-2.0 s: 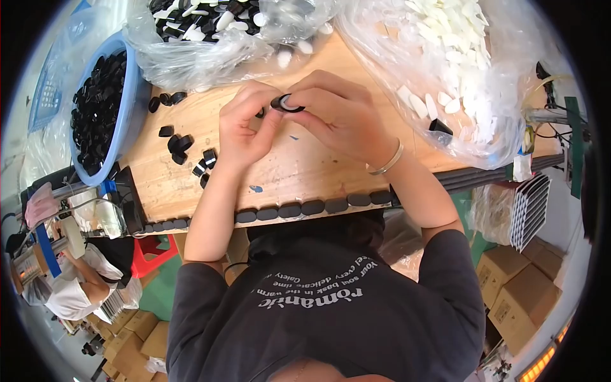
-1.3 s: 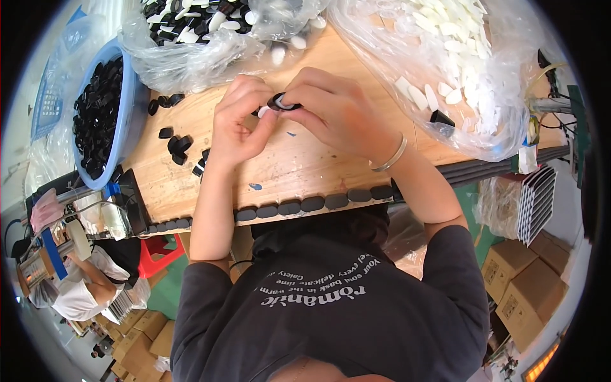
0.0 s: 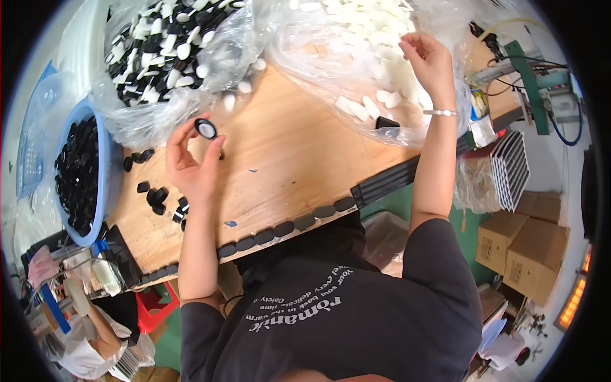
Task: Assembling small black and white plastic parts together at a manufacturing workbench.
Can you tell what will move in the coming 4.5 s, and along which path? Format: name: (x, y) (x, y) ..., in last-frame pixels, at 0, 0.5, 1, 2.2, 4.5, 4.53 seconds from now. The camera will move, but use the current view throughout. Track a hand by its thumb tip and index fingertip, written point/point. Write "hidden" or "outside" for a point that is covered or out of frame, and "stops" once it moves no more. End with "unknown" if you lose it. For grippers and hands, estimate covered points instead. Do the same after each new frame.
black oval plastic cap: (205, 129) (220, 137) (231, 133) stops
white plastic insert: (206, 130) (221, 138) (232, 134) hidden hidden hidden
left hand: (220, 138)/(192, 122) (236, 147)/(210, 125) (245, 147)/(223, 124) (241, 143)/(229, 123) (237, 139)/(224, 120) (237, 137)/(222, 118)
right hand: (398, 45)/(399, 41) (397, 90)/(393, 84) (407, 70)/(408, 65) (243, 134)/(250, 129) (229, 132)/(227, 125) (229, 129)/(227, 124)

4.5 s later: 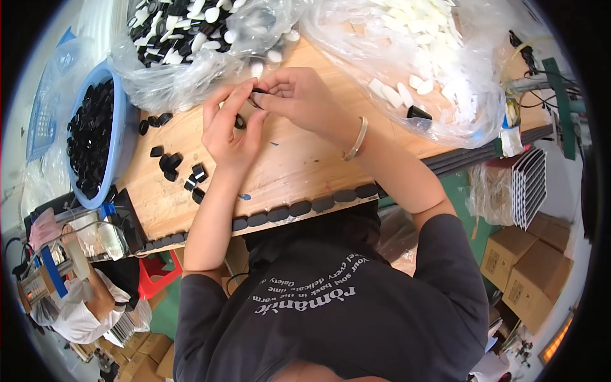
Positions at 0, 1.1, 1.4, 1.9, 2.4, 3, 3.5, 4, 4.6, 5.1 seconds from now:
black oval plastic cap: (258, 98) (249, 92) (257, 93) (243, 91) (257, 96) (268, 106) (262, 85) (275, 77) hidden hidden
black oval plastic cap: (240, 121) (240, 121) (240, 121) (240, 121) (240, 121) (240, 121) (240, 121) (240, 118) (241, 115) (248, 107)
white plastic insert: hidden hidden hidden hidden hidden hidden (248, 97) (262, 90) hidden hidden
translucent oval liner: hidden (357, 21) (261, 83) (244, 80) (260, 92) hidden hidden hidden hidden hidden
left hand: (263, 106)/(250, 84) (260, 103)/(242, 81) (269, 104)/(250, 82) (255, 99)/(234, 80) (265, 103)/(242, 79) (269, 113)/(256, 90) (268, 102)/(226, 66) (238, 96)/(246, 98) (248, 123)/(233, 116) (255, 114)/(247, 106)
right hand: (255, 97)/(253, 92) (363, 29)/(355, 21) (264, 86)/(257, 72) (257, 96)/(250, 85) (265, 82)/(257, 69) (265, 103)/(259, 100) (266, 95)/(259, 72) (279, 83)/(274, 71) outside (401, 26)/(394, 21)

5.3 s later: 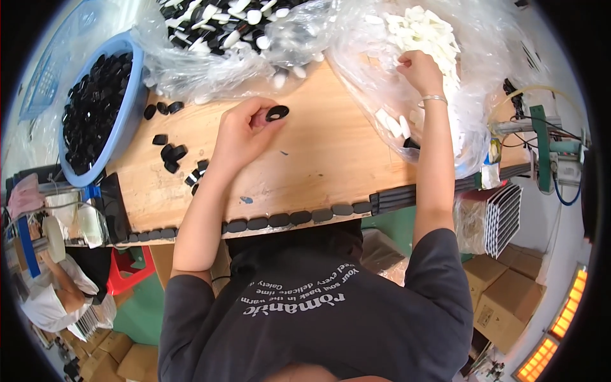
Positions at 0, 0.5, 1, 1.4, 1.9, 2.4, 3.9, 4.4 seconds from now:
black oval plastic cap: (277, 114) (274, 107) (275, 111) (295, 93) (301, 96) (309, 88) (294, 104) (279, 107)
white plastic insert: hidden (308, 89) (290, 112) (312, 94) (316, 99) (324, 89) (311, 106) (291, 105)
left hand: (281, 122)/(274, 110) (277, 117)/(272, 100) (281, 121)/(279, 102) (281, 104)/(280, 96) (288, 103)/(289, 101) (302, 95)/(300, 96) (283, 109)/(283, 109) (268, 106)/(269, 106)
right hand: (402, 69)/(404, 63) (318, 88)/(313, 81) (291, 118)/(284, 111) (295, 105)/(288, 93) (304, 104)/(300, 100) (311, 89)/(310, 85) (295, 113)/(294, 107) (282, 115)/(289, 87)

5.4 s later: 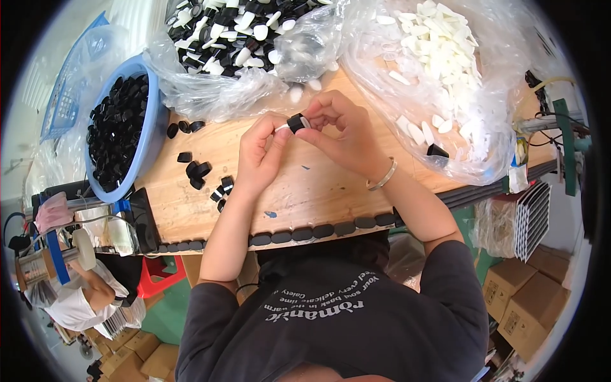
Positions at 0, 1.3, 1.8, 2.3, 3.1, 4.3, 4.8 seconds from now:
black oval plastic cap: (297, 123) (299, 131) (297, 133) (299, 124) (282, 117) (298, 130) (304, 138)
white plastic insert: (304, 122) (297, 130) (297, 133) (300, 123) (282, 118) (298, 130) (304, 138)
left hand: (288, 128)/(292, 132) (287, 135)/(291, 130) (284, 137)/(290, 129) (295, 136)/(292, 119) (290, 128)/(276, 106) (303, 143)/(296, 117) (306, 150)/(303, 123)
right hand: (299, 134)/(308, 109) (304, 140)/(304, 130) (302, 144)/(304, 135) (301, 136)/(305, 123) (391, 62)/(389, 53) (462, 112)/(462, 105) (461, 134)/(472, 116)

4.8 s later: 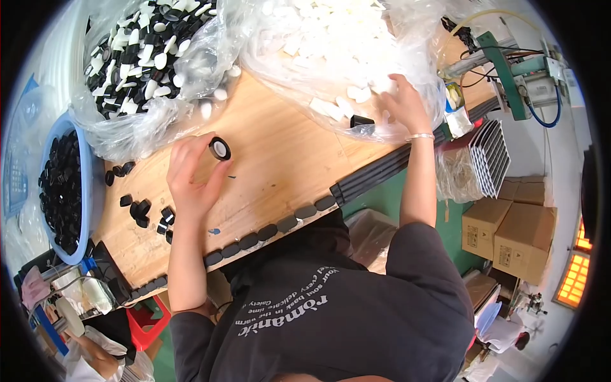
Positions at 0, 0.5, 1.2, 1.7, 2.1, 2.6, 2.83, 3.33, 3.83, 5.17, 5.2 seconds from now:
black oval plastic cap: (220, 149) (222, 149) (211, 141) (204, 139) (207, 140) (197, 140) (197, 139) (202, 141) (206, 143) stops
translucent oval liner: hidden hidden (244, 119) (205, 138) (206, 138) (198, 140) (197, 139) (201, 141) (204, 143) stops
left hand: (225, 160)/(213, 135) (227, 160)/(216, 137) (219, 151)/(202, 131) (212, 147)/(193, 129) (217, 148)/(198, 130) (207, 149)/(188, 131) (208, 148)/(186, 131) (211, 149)/(192, 129) (214, 150)/(196, 131) (216, 150)/(202, 132) (216, 150)/(202, 132)
right hand: (385, 97)/(392, 77) (387, 92)/(391, 80) (259, 115)/(258, 107) (214, 137)/(217, 131) (210, 135)/(214, 128) (205, 156)/(198, 140) (208, 141)/(200, 118) (211, 144)/(203, 133) (214, 144)/(205, 130) stops

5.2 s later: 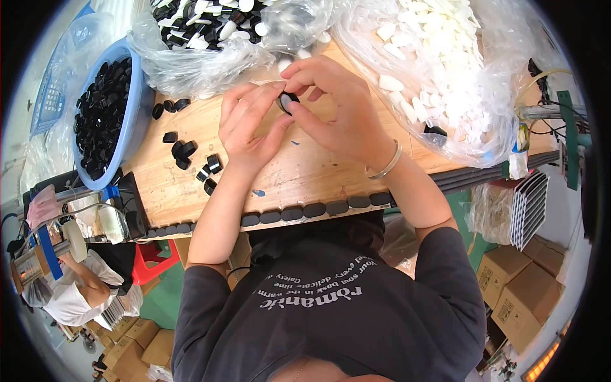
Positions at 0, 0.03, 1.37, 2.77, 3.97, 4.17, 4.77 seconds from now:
black oval plastic cap: (288, 102) (288, 102) (286, 105) (278, 87) (311, 88) stops
translucent oval liner: (285, 102) (285, 102) (285, 101) (278, 87) hidden hidden hidden
left hand: (288, 112)/(282, 89) (288, 112)/(282, 89) (290, 112)/(282, 88) (283, 100)/(269, 75) (313, 102)/(300, 79) stops
right hand: (295, 105)/(290, 90) (294, 105)/(290, 90) (286, 107)/(284, 93) (388, 10)/(385, 5) (319, 80)/(319, 79) (322, 78)/(322, 78) (315, 82)/(312, 76)

